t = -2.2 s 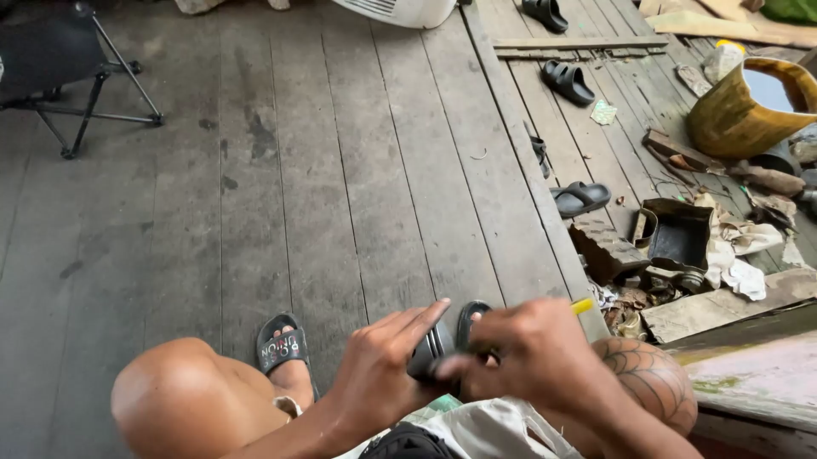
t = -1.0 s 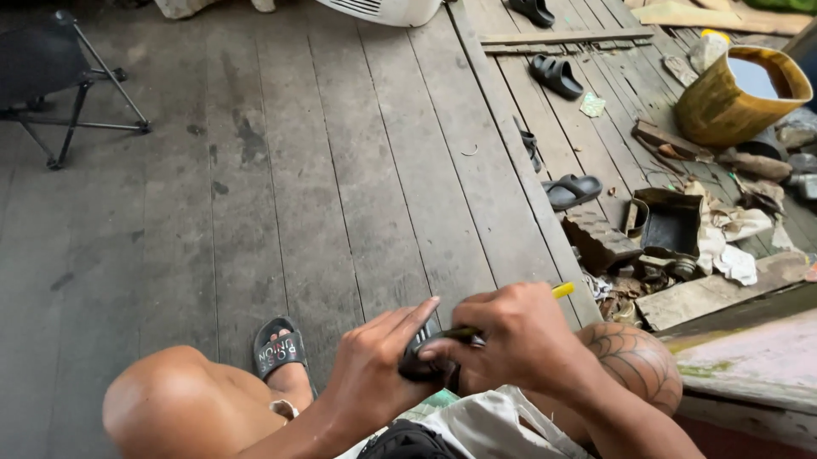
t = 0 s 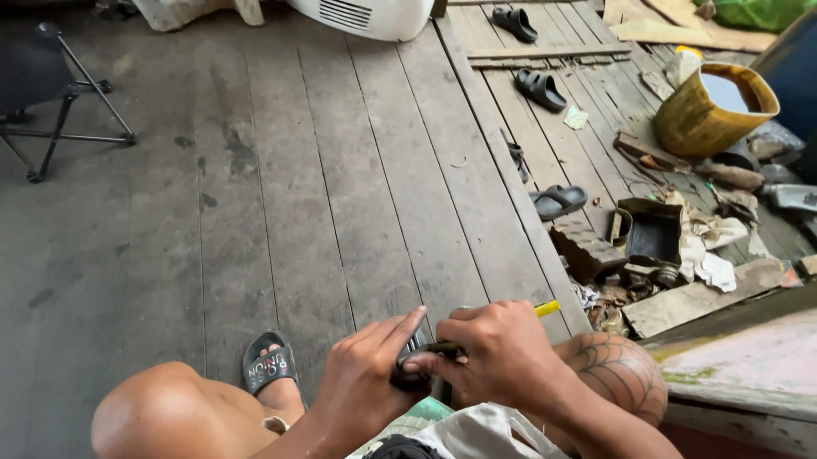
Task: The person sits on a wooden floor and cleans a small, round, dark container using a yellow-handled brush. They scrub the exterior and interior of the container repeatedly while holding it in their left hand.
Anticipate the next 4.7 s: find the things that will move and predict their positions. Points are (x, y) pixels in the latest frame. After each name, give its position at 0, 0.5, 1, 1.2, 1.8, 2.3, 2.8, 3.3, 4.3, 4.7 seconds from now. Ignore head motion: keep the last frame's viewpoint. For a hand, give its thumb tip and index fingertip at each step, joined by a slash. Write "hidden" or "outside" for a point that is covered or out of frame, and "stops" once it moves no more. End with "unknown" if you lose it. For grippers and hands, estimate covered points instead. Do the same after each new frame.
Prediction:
small round dark metal container (piston): (414, 358) (412, 355) (409, 353) (413, 354) (413, 354) (403, 352) (411, 358) (409, 369) (415, 381) (413, 384)
yellow-handled brush: (483, 334) (486, 332) (485, 338) (477, 347) (481, 336) (472, 338) (480, 333) (476, 350) (483, 351) (486, 352)
left hand: (421, 375)/(421, 311) (425, 375)/(420, 306) (426, 381)/(418, 305) (432, 384)/(420, 307) (424, 381)/(418, 310) (410, 380)/(410, 307) (420, 379)/(418, 312) (423, 386)/(417, 318) (421, 395)/(416, 334) (423, 402)/(414, 333)
right hand: (412, 359)/(458, 358) (420, 365)/(465, 356) (417, 379)/(461, 367) (412, 392)/(459, 377) (416, 373)/(459, 359) (402, 380)/(448, 362) (412, 362)/(458, 355) (411, 397)/(454, 383) (428, 397)/(449, 385) (430, 392)/(454, 375)

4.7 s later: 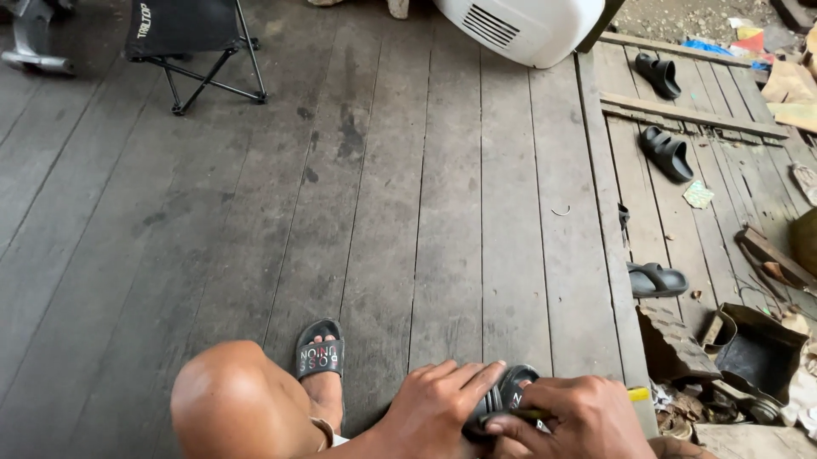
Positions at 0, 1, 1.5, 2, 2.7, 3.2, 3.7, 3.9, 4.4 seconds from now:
yellow-handled brush: (567, 407) (568, 415) (558, 423) (554, 429) (599, 406) (593, 409) (588, 366) (574, 378) (585, 376)
left hand: (489, 431)/(499, 361) (501, 440)/(505, 368) (481, 441)/(505, 366) (470, 421)/(505, 366) (516, 452)/(513, 378) (492, 363)/(521, 383) (490, 352)/(520, 376) (502, 373)/(521, 390) (498, 368)/(515, 365)
right hand: (497, 425)/(525, 418) (494, 442)/(525, 434) (489, 446)/(530, 444) (487, 455)/(541, 455) (533, 420)/(557, 421) (541, 407)/(570, 423) (542, 350)/(575, 394) (519, 365)/(546, 402) (528, 359)/(553, 415)

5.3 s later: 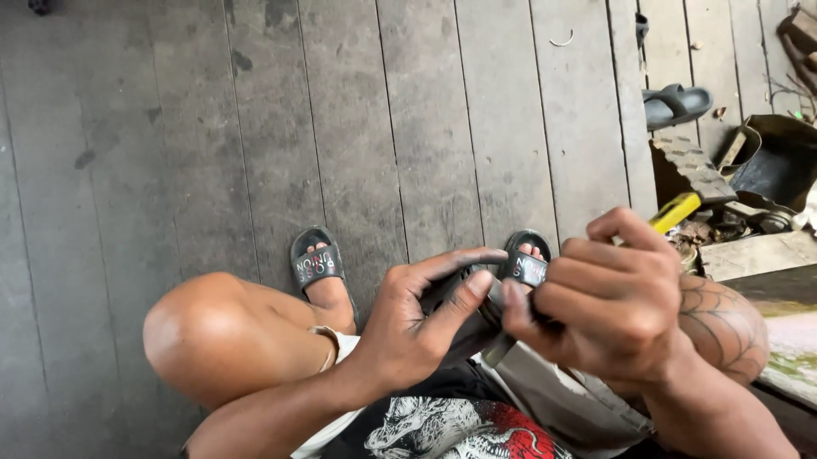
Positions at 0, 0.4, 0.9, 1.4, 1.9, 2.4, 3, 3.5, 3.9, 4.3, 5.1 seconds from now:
yellow-handled brush: (592, 274) (598, 273) (601, 277) (609, 259) (592, 287) (614, 268) (606, 277) (615, 265) (620, 262) (625, 268) (619, 290)
right hand: (513, 266)/(547, 323) (525, 258)/(553, 322) (527, 261)/(559, 331) (540, 244)/(567, 308) (518, 276)/(550, 328) (550, 253)/(574, 320) (538, 265)/(567, 333) (546, 248)/(574, 310) (555, 242)/(587, 300) (559, 249)/(583, 314) (549, 280)/(580, 347)

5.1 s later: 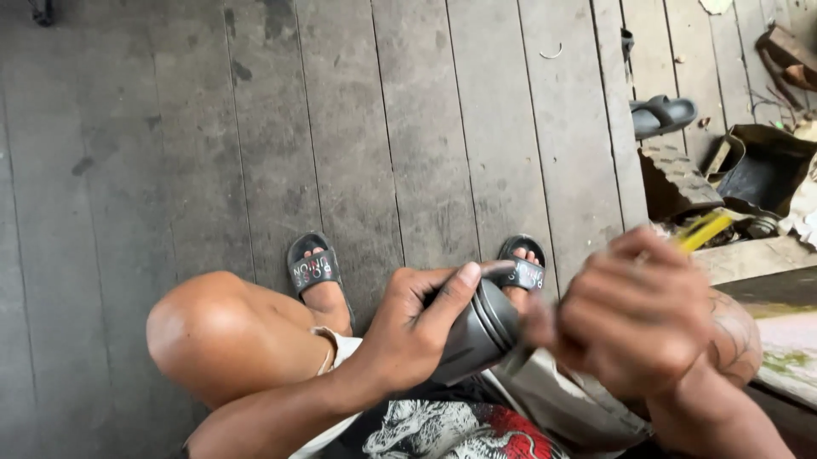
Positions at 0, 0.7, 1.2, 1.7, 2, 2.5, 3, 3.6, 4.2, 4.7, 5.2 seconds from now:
small round dark metal container (piston): (475, 329) (471, 324) (472, 347) (467, 361) (466, 372) (460, 372) (458, 358) (453, 319) (469, 301) (480, 313) (481, 314)
yellow-handled brush: (613, 292) (646, 231) (622, 251) (544, 277) (527, 292) (518, 283) (556, 216) (565, 251) (568, 261) (577, 266) (565, 281)
left hand: (472, 277)/(507, 274) (460, 266)/(479, 307) (462, 283)/(490, 319) (477, 298)/(514, 320) (483, 311)/(457, 368) (478, 314)/(466, 363) (471, 302)/(514, 307) (504, 380)/(498, 257) (498, 312)/(480, 230) (492, 306)/(491, 254) (482, 297)/(488, 254)
right hand: (545, 283)/(575, 349) (575, 205)/(591, 277) (624, 242)/(607, 256) (524, 423)/(555, 297) (515, 421)/(549, 316) (496, 375)/(538, 321) (517, 243)/(520, 253) (563, 264)/(546, 272) (498, 351)/(524, 307) (491, 362)/(524, 333) (482, 394)/(518, 342)

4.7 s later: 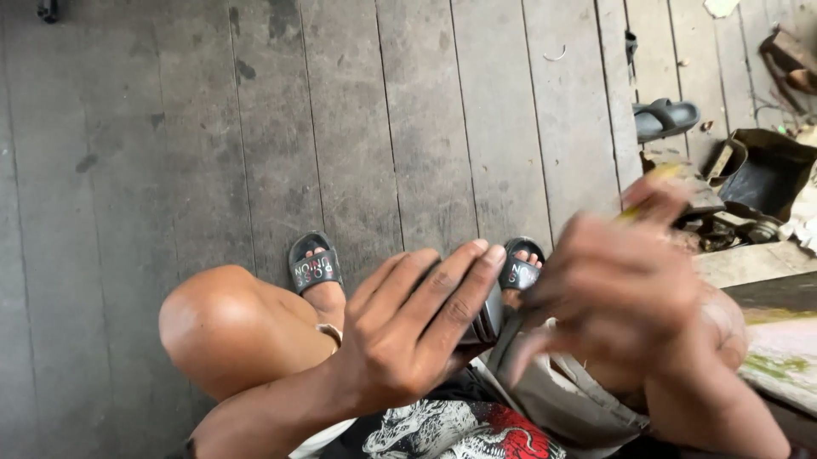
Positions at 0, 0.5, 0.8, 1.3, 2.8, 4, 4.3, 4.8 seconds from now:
small round dark metal container (piston): (477, 312) (479, 313) (476, 305) (479, 308) (480, 305) (475, 298) stops
yellow-handled brush: (574, 265) (563, 281) (563, 286) (579, 277) (612, 256) (605, 262) (592, 269) (602, 255)
left hand: (489, 306)/(489, 253) (479, 296)/(486, 253) (472, 299)/(481, 248) (484, 285)/(489, 248) (501, 282)/(491, 247) (459, 290)/(479, 236) (471, 291)/(479, 235) (472, 292)/(475, 231)
right hand: (488, 362)/(521, 333) (479, 394)/(515, 341) (462, 375)/(505, 331) (479, 365)/(515, 325) (496, 330)/(549, 296) (489, 325)/(548, 302) (477, 342)/(525, 300) (490, 323)/(535, 292)

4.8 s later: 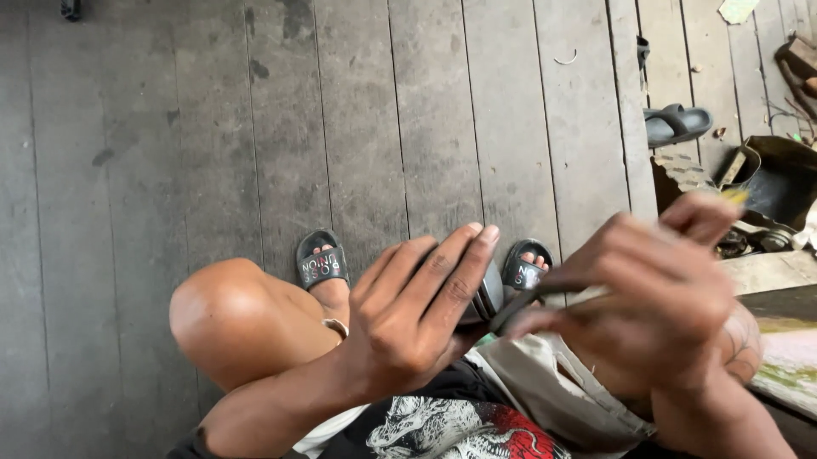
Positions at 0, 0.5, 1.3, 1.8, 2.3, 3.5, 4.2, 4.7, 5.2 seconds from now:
yellow-handled brush: (610, 260) (626, 250) (587, 293) (607, 281) (608, 284) (621, 267) (599, 286) (594, 292) (622, 266)
left hand: (479, 294)/(483, 233) (513, 313)/(487, 240) (485, 333)/(495, 243) (501, 334)/(497, 241) (512, 338)/(493, 244) (524, 330)/(489, 231) (491, 330)/(494, 237) (486, 328)/(492, 243) (524, 328)/(495, 243)
right hand: (496, 324)/(542, 296) (502, 317)/(558, 278) (480, 371)/(524, 328) (494, 338)/(543, 310) (503, 326)/(539, 310) (504, 332)/(558, 304) (486, 349)/(525, 321) (484, 350)/(525, 329) (509, 327)/(559, 297)

